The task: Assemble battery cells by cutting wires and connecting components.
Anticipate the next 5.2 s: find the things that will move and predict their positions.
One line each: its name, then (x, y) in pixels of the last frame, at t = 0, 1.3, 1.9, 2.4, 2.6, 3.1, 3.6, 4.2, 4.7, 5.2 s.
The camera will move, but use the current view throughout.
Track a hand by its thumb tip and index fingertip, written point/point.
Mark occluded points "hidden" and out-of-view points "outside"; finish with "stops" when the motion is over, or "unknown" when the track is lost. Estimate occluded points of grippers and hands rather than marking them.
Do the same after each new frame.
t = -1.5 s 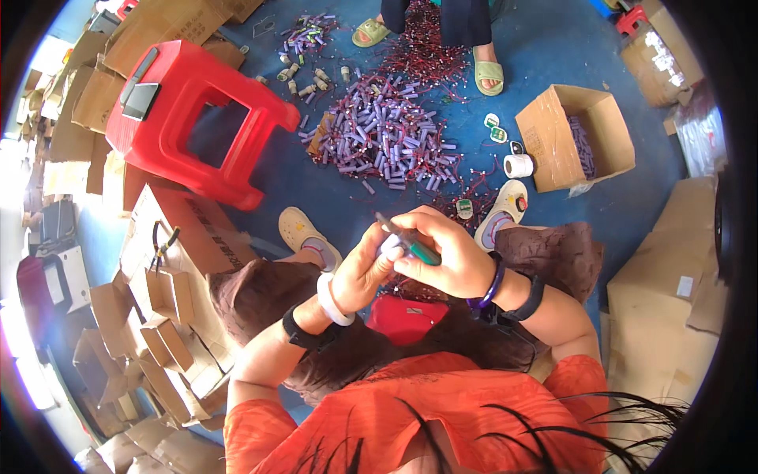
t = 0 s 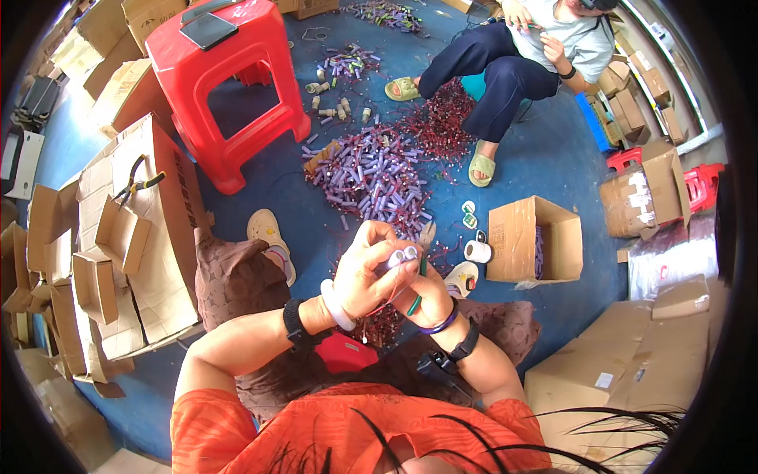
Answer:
green-handled wire cutters: (423, 263) (378, 284) (361, 275) (359, 271) (360, 273) (363, 272) (366, 272) (380, 277) (416, 273) (429, 271)
bunch of purple battery cells: (403, 256) (357, 282) (351, 266) (349, 273) (349, 271) (352, 270) (355, 271) (370, 276) (404, 280) (415, 279)
left hand: (410, 268)/(415, 245) (376, 292)/(371, 295) (357, 271)/(354, 273) (354, 281)/(352, 281) (353, 278)/(352, 278) (357, 277)/(355, 278) (361, 279)/(358, 279) (375, 284)/(374, 281) (411, 290)/(409, 285) (424, 288)/(420, 281)
right hand: (411, 266)/(398, 246) (537, 320)/(533, 281) (538, 304)/(513, 283) (469, 304)/(453, 294) (470, 305)/(453, 295) (470, 307)/(450, 303) (464, 296)/(452, 299) (463, 290)/(459, 300) (450, 300)/(455, 303) (450, 298)/(456, 295)

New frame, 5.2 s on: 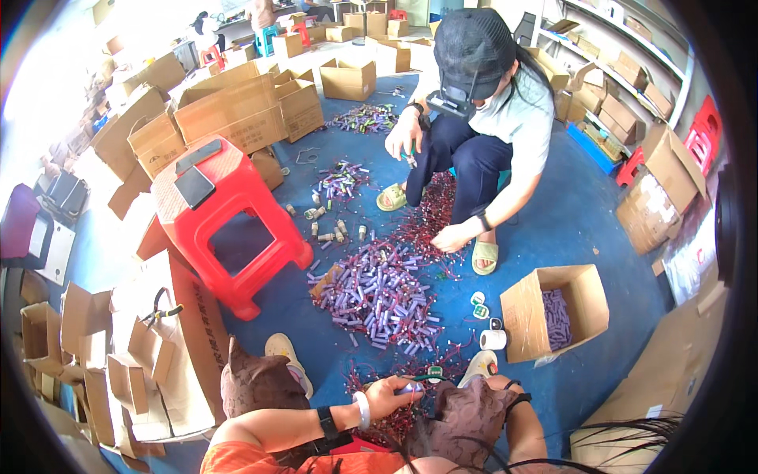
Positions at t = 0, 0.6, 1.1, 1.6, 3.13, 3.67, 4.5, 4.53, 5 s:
green-handled wire cutters: (424, 378) (420, 376) (417, 376) (412, 383) (394, 368) (392, 374) (385, 375) (386, 376) (387, 369)
bunch of purple battery cells: (411, 387) (409, 386) (408, 387) (395, 395) hidden hidden hidden hidden (357, 382)
left hand: (419, 395)/(418, 387) (416, 393)/(414, 386) (416, 395)/(412, 387) (402, 402)/(402, 396) (373, 383)/(379, 380) (368, 382)/(376, 382) (361, 376)/(372, 381) (361, 376)/(372, 381) (365, 388)/(369, 382)
right hand: (474, 389)/(483, 383) (477, 382)/(488, 381) (476, 383)/(482, 384) (466, 385)/(469, 385) (475, 389)/(473, 381) (473, 395)/(472, 386) (461, 409)/(470, 388) (460, 411)/(470, 389) (463, 401)/(471, 388)

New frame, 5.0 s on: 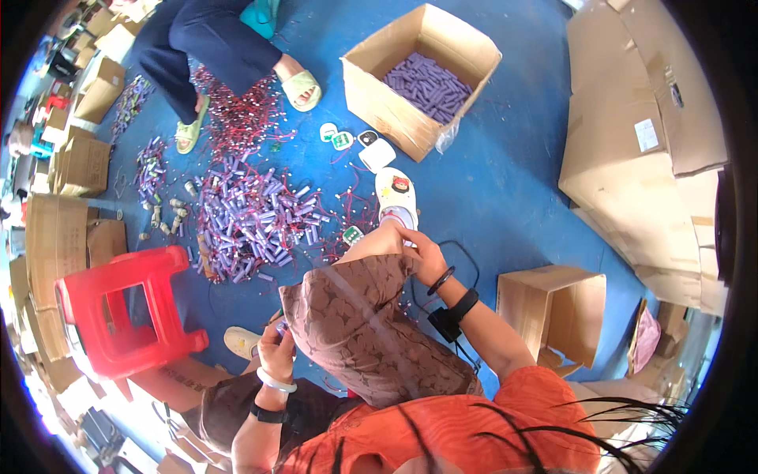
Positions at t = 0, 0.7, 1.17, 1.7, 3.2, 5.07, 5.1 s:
green-handled wire cutters: (287, 296) (261, 297) (164, 239) (190, 222) (270, 273) (323, 355) (325, 349)
bunch of purple battery cells: (281, 329) (272, 310) (190, 257) (211, 235) (239, 327) (262, 347) (261, 345)
left hand: (292, 328)/(292, 317) (282, 313)/(276, 302) (187, 261)/(183, 244) (206, 239)/(205, 220) (250, 328)/(250, 313) (270, 355)/(272, 344) (269, 352)/(270, 341)
right hand: (402, 247)/(399, 226) (393, 213)/(390, 214) (382, 223)/(383, 226) (373, 211)/(375, 215) (303, 279)/(262, 253) (330, 359)/(319, 349) (333, 346)/(322, 336)

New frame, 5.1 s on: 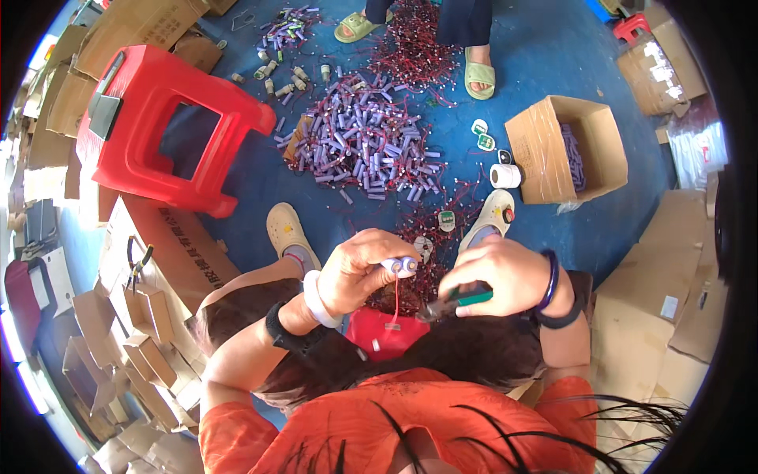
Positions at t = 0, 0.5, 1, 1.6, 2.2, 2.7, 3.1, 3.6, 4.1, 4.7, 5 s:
green-handled wire cutters: (455, 302) (448, 250) (432, 250) (482, 272) (470, 249) (441, 184) (418, 193) (443, 180) (446, 214) (449, 203) (441, 220)
bunch of purple battery cells: (400, 265) (395, 249) (393, 246) (392, 265) (356, 231) (312, 237) (309, 242) (320, 250) (384, 231) (358, 229) (365, 233)
purple battery cell with wires: hidden hidden hidden hidden hidden hidden hidden (428, 187) (412, 212) (376, 214) (386, 219)
left hand: (409, 277)/(414, 267) (408, 266)/(413, 248) (405, 257)/(406, 233) (401, 284)/(410, 259) (342, 199)/(376, 201) (309, 194)/(323, 206) (319, 225)/(322, 234) (331, 222)/(330, 253) (401, 222)/(411, 215) (381, 227)/(379, 193) (386, 235)/(389, 218)
right hand: (467, 303)/(460, 289) (467, 246)/(457, 219) (450, 251)/(446, 230) (464, 307)/(454, 301) (484, 259)/(487, 240) (434, 195)/(443, 191) (413, 200)/(428, 196) (425, 187)/(429, 188) (419, 223)/(428, 211) (456, 211)/(448, 181) (448, 225)/(433, 195)

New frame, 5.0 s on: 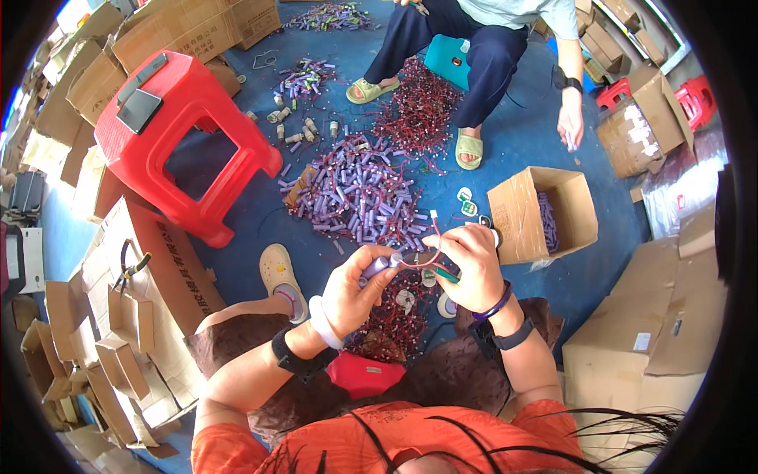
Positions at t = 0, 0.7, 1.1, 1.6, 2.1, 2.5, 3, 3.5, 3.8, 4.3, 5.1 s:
green-handled wire cutters: (436, 263) (440, 290) (445, 271) (477, 228) (471, 226) (476, 224) (452, 259) (434, 279) (435, 280) (440, 288) (419, 260)
bunch of purple battery cells: (373, 269) (390, 287) (380, 283) (376, 272) (385, 282) (380, 285) (364, 277) (369, 276) (372, 280) (378, 290) (338, 283)
purple battery cell with wires: (392, 260) (406, 285) (397, 282) (409, 272) (415, 297) (404, 278) (384, 272) (395, 269) (397, 273) (400, 286) (362, 276)
left hand: (391, 272)/(394, 259) (399, 293)/(408, 274) (398, 293)/(403, 276) (401, 281)/(396, 267) (412, 285)/(419, 273) (409, 288)/(413, 276) (384, 268)/(393, 268) (393, 277)/(399, 267) (395, 283)/(400, 274) (398, 293)/(401, 285) (365, 288)/(372, 275)
right hand: (440, 269)/(432, 242) (430, 306)/(418, 289) (431, 298)/(423, 288) (460, 244)/(456, 248) (459, 243)/(445, 247) (473, 232)/(453, 244) (451, 272)/(452, 245) (436, 285)/(433, 265) (437, 286)/(433, 266) (438, 311)/(424, 291) (426, 266)/(424, 258)

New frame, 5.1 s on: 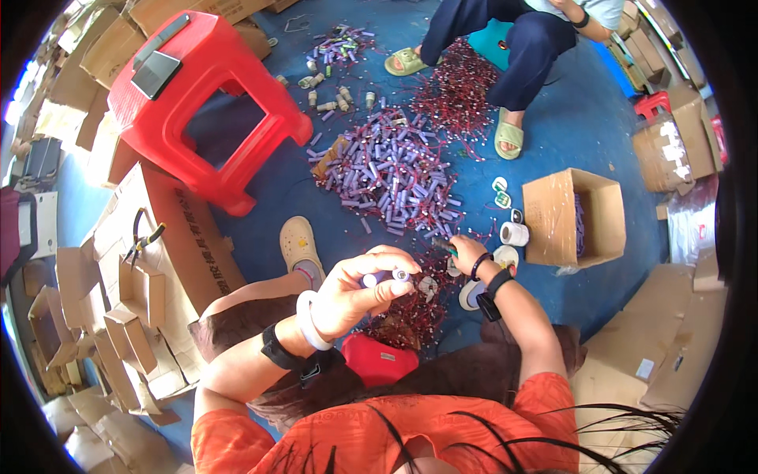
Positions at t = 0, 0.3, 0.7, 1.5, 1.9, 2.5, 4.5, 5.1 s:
green-handled wire cutters: (447, 246) (429, 235) (442, 226) (465, 242) (476, 266) (461, 283) (466, 298) (488, 294)
bunch of purple battery cells: (373, 280) (369, 267) (368, 278) (397, 266) (397, 282) (395, 288) (386, 283) (397, 287)
purple battery cell with wires: (400, 275) (390, 262) hidden hidden hidden hidden hidden hidden
purple battery cell with wires: hidden hidden hidden (423, 260) (419, 271) (424, 277) (429, 299) (423, 277)
left hand: (402, 288)/(411, 274) (393, 274)/(403, 263) (368, 246)/(378, 263) (432, 269)/(432, 250) (426, 288)/(427, 264) (425, 289)/(430, 271) (425, 299)/(428, 289) (430, 294)/(430, 277)
right hand: (454, 254)/(452, 245) (434, 238)/(432, 232) (432, 232)/(433, 229) (450, 265)/(448, 260) (482, 271)/(479, 247) (471, 280)/(464, 262) (457, 299)/(459, 294) (484, 288)/(486, 269)

